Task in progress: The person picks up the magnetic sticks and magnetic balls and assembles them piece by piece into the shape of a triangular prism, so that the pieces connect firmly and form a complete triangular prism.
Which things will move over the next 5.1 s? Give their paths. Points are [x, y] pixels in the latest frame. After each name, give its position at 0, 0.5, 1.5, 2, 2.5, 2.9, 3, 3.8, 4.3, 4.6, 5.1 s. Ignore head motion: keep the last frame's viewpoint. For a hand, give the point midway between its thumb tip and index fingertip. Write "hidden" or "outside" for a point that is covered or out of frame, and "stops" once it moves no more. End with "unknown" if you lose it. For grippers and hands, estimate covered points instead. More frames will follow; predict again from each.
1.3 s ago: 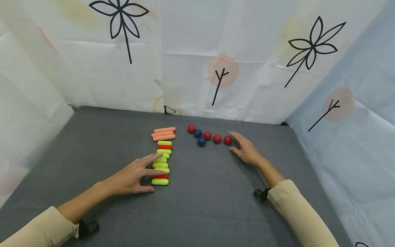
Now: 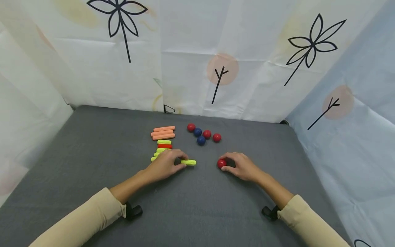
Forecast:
short yellow-green magnetic stick: [189, 163] [200, 161] [204, 160] [204, 160] [204, 160] [204, 160] [204, 160] [208, 160] stops
blue magnetic ball: [201, 141] [201, 141] [201, 141] [201, 142] [192, 151] [193, 158] [193, 158] [198, 155] [203, 153] stops
short red magnetic stick: [160, 177] [160, 177] [160, 177] [160, 177] [160, 177] [160, 177] [160, 177] [160, 177] [160, 177] [160, 177] [168, 169]
left hand: [186, 165] [198, 162] [199, 142] [201, 142] [191, 152] [191, 159] [191, 159] [184, 159] [159, 174] [157, 176] [165, 167]
right hand: [220, 165] [212, 164] [211, 163] [211, 162] [213, 162] [213, 162] [213, 162] [216, 168] [217, 171] stops

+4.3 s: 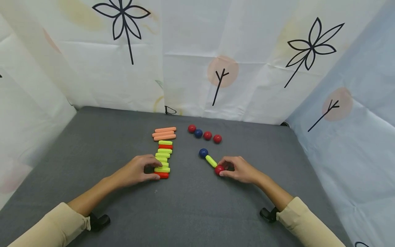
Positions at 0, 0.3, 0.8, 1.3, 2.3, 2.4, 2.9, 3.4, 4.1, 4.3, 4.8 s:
short red magnetic stick: [162, 176] [161, 176] [168, 168] [189, 159] [205, 168] stops
short yellow-green magnetic stick: [162, 169] [162, 169] [162, 169] [162, 169] [162, 169] [162, 169] [162, 169] [165, 171] [170, 173] [179, 169] [197, 157]
left hand: [159, 174] [158, 176] [166, 167] [185, 158] [201, 166] [199, 166] [168, 164] [159, 172] [167, 176] [175, 171] [193, 157]

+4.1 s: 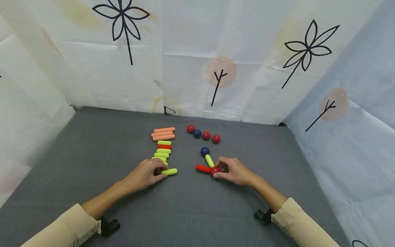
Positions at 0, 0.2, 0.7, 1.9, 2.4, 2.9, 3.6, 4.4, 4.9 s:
short yellow-green magnetic stick: [169, 172] [177, 168] [196, 156] stops
red magnetic ball: [191, 129] [191, 129] [191, 129] [191, 129] [191, 129] [186, 143] [190, 165] stops
left hand: [166, 176] [174, 171] [192, 156] [192, 127] [191, 127] [188, 141] [191, 162] stops
right hand: [213, 173] [213, 173] [213, 173] [214, 174] [214, 173] [214, 173] [214, 174] [206, 151] [203, 151]

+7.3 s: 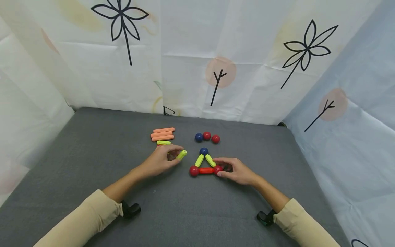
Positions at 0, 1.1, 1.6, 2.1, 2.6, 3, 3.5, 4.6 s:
short yellow-green magnetic stick: [181, 155] [206, 145] stops
short yellow-green magnetic stick: [156, 159] [156, 159] [156, 159] [159, 162] [178, 160] [194, 163] [195, 167] [195, 167]
left hand: [181, 157] [205, 147] [173, 153] [158, 163] [178, 161] [194, 166] [195, 171] [193, 172]
right hand: [214, 167] [214, 167] [214, 168] [214, 168] [214, 167] [214, 167] [214, 168] [216, 140]

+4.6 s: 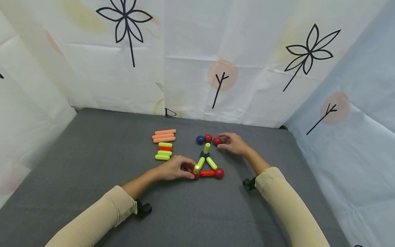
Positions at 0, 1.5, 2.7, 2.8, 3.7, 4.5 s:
red magnetic ball: [208, 138] [208, 138] [216, 137] [217, 134] [199, 164] [200, 165]
right hand: [217, 142] [213, 130] [216, 137] [218, 135] [200, 165] [216, 170]

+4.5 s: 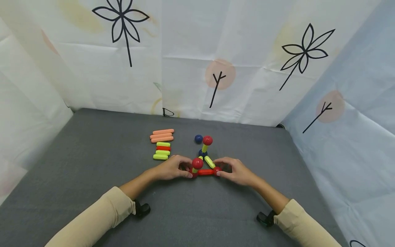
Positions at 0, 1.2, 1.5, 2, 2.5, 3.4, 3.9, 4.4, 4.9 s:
long peach magnetic stick: [162, 139] [162, 140] [161, 137] [177, 137] [192, 149] [202, 152] stops
left hand: [193, 174] [155, 142] [153, 137] [172, 141] [192, 159] [199, 158] [202, 157] [202, 155] [194, 149]

